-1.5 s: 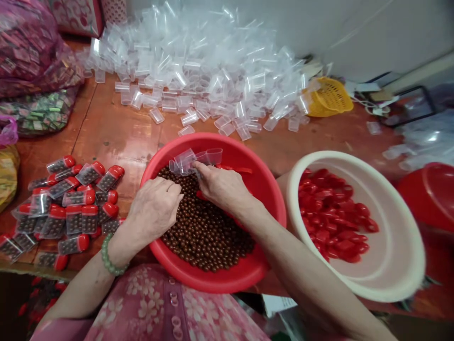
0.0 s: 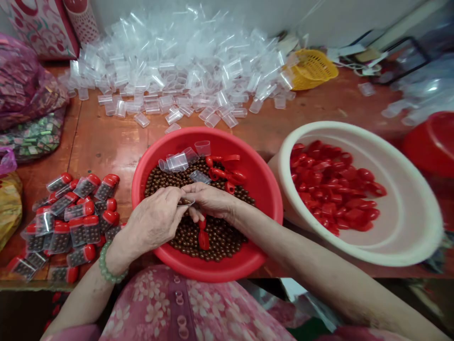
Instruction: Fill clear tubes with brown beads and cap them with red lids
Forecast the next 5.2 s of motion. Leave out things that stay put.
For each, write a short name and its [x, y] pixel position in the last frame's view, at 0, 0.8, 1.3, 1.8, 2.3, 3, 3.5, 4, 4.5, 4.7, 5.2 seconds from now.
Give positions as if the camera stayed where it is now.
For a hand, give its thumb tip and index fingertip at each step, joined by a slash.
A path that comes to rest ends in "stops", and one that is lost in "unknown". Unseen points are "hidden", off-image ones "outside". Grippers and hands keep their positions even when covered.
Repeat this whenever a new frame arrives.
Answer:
clear plastic tube: [186, 202] [169, 188] [170, 190] [173, 191] [174, 195] [168, 191] [161, 183] [156, 182] [165, 183] [168, 186] [167, 191]
red plastic lid: [204, 239] [194, 233] [177, 234] [190, 170] [177, 182] [188, 172] [177, 184] [172, 186] [171, 177] [171, 162] [156, 176]
left hand: [182, 207]/[184, 204] [178, 196]/[175, 187] [178, 200]/[179, 190] [177, 201]/[178, 193] [177, 203]/[179, 198] [180, 195]/[179, 188] [180, 187]/[174, 181] [176, 183]/[171, 182] [183, 193]/[179, 183] [183, 199]/[183, 186] [169, 177]/[179, 187]
right hand: [172, 198]/[181, 204] [200, 226]/[196, 232] [186, 233]/[186, 235] [191, 187]/[195, 198] [182, 195]/[189, 206] [186, 182]/[182, 182] [181, 192]/[179, 195] [185, 195]/[182, 197] [184, 173]/[178, 165] [185, 159]/[187, 152] [171, 172]/[165, 169]

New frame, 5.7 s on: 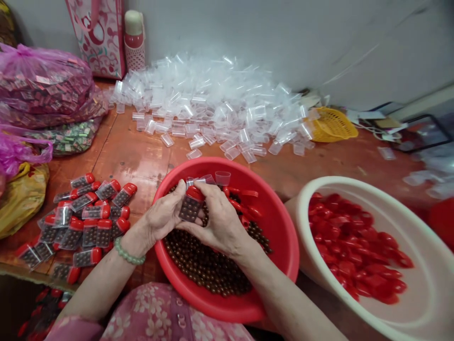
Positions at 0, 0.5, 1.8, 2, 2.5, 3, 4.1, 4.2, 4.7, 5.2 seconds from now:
clear plastic tube: [190, 208] [181, 215] [179, 218] [182, 217] [183, 219] hidden [97, 205] stops
red plastic lid: [195, 193] [188, 200] [184, 203] [186, 203] hidden hidden [107, 200] stops
clear plastic tube: [197, 185] [197, 185] [197, 185] [197, 185] [197, 185] hidden [198, 184] [197, 185] [207, 204] [194, 205]
left hand: [188, 179]/[209, 202] [183, 179]/[194, 210] [174, 175]/[206, 197] [179, 176]/[207, 188] [181, 196]/[189, 206] unknown
right hand: [178, 222]/[191, 183] [187, 208]/[183, 195] [172, 229]/[180, 194] [182, 223]/[183, 193] [179, 223]/[177, 194] [188, 226]/[183, 190] [205, 190]/[203, 173] [201, 189]/[197, 176] [205, 214]/[203, 194] [190, 219]/[185, 200]

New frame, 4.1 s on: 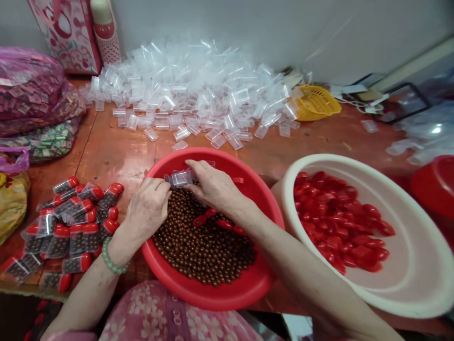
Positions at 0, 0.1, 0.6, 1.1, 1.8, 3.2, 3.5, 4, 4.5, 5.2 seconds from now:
clear plastic tube: [182, 178] [181, 178] [187, 198] [176, 200] hidden [179, 201] [174, 201] [168, 196] [173, 198] [169, 196]
red plastic lid: [204, 218] [204, 218] [204, 218] [204, 218] [204, 218] [204, 218] [204, 218] [204, 218] [196, 219] [192, 206]
left hand: [169, 191]/[172, 191] [169, 192]/[171, 192] [182, 209]/[180, 192] [159, 199]/[172, 193] [154, 197]/[169, 191] [185, 210]/[191, 188] [185, 210]/[186, 184] [183, 205]/[184, 193] [185, 209]/[187, 199] [185, 204]/[184, 192]
right hand: [188, 183]/[185, 166] [185, 183]/[180, 170] [186, 208]/[183, 188] [174, 214]/[168, 196] [169, 226]/[163, 217] [180, 211]/[171, 189] [183, 207]/[170, 192] [199, 193]/[192, 179] [206, 218]/[201, 223] [198, 210]/[192, 208]

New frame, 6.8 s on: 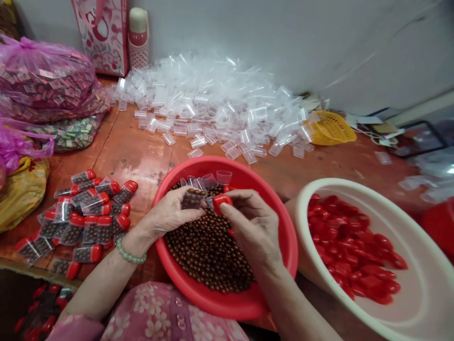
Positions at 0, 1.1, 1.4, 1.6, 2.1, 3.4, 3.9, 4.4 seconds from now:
clear plastic tube: [193, 200] [199, 201] [200, 201] [202, 200] [201, 199] [193, 205] [187, 209] [185, 210]
red plastic lid: [221, 203] [206, 184] [202, 189] [209, 190] [219, 186] [193, 190] [188, 194] [185, 196]
left hand: [209, 217]/[208, 199] [204, 213]/[213, 206] [209, 211]/[214, 208] [210, 210]/[213, 207] [212, 208]/[212, 206] [207, 202]/[212, 197] unknown
right hand: [217, 205]/[221, 200] [207, 184]/[205, 175] [205, 190]/[199, 184] [212, 191]/[206, 185] [220, 189]/[214, 182] [185, 208]/[190, 183] [179, 212]/[181, 185] [177, 212]/[178, 185]

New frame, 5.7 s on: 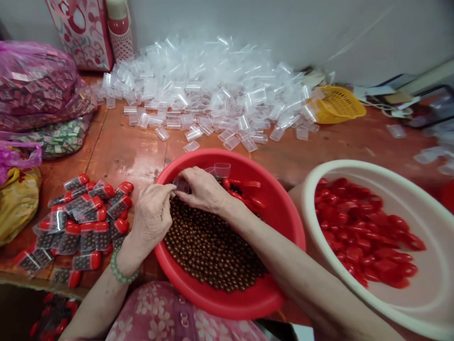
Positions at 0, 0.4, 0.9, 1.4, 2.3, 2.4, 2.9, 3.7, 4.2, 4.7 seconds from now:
clear plastic tube: [182, 186] [179, 207] [198, 244] [204, 242] [197, 212] [196, 210] [198, 211] [192, 207] [187, 199] [191, 204]
red plastic lid: [227, 184] [227, 184] [227, 184] [227, 184] [231, 184] [229, 184] [240, 192] [221, 183] [203, 191] [204, 193]
left hand: [168, 195]/[177, 189] [169, 196]/[178, 190] [195, 251]/[198, 243] [203, 248]/[207, 243] [201, 221]/[200, 212] [200, 219]/[197, 210] [211, 225]/[205, 210] [206, 220]/[197, 208] [201, 211]/[196, 200] [205, 216]/[201, 204]
right hand: [177, 190]/[176, 180] [178, 216]/[180, 215] [189, 242]/[195, 243] [189, 237]/[196, 241] [237, 195]/[235, 193] [237, 195]/[236, 193] [242, 182]/[237, 169] [228, 177]/[226, 170] [206, 194]/[204, 185] [208, 193]/[198, 184]

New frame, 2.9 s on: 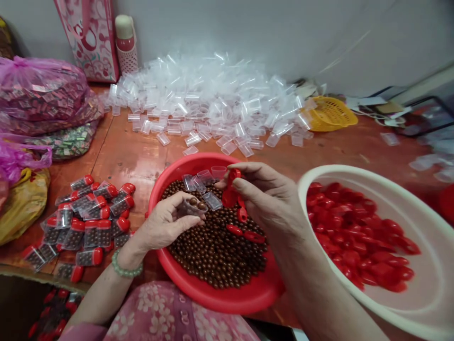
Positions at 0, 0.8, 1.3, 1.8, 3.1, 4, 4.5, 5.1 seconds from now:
clear plastic tube: [194, 207] [188, 203] [184, 196] [188, 201] [188, 194] [185, 201] stops
red plastic lid: [231, 189] [213, 181] [199, 189] [199, 191] [205, 191] [200, 191] [204, 193] [203, 196]
left hand: [204, 218]/[200, 207] [200, 214]/[193, 204] [197, 207]/[193, 197] [200, 211]/[197, 201] [199, 207]/[197, 200] [180, 180]/[201, 195] [192, 195]/[203, 198] [193, 194]/[204, 199]
right hand: [232, 180]/[229, 169] [219, 175]/[219, 170] [202, 192]/[200, 184] [203, 192]/[195, 183] [210, 191]/[203, 183] [206, 192]/[198, 184] [211, 193]/[201, 186] [210, 197]/[198, 192]

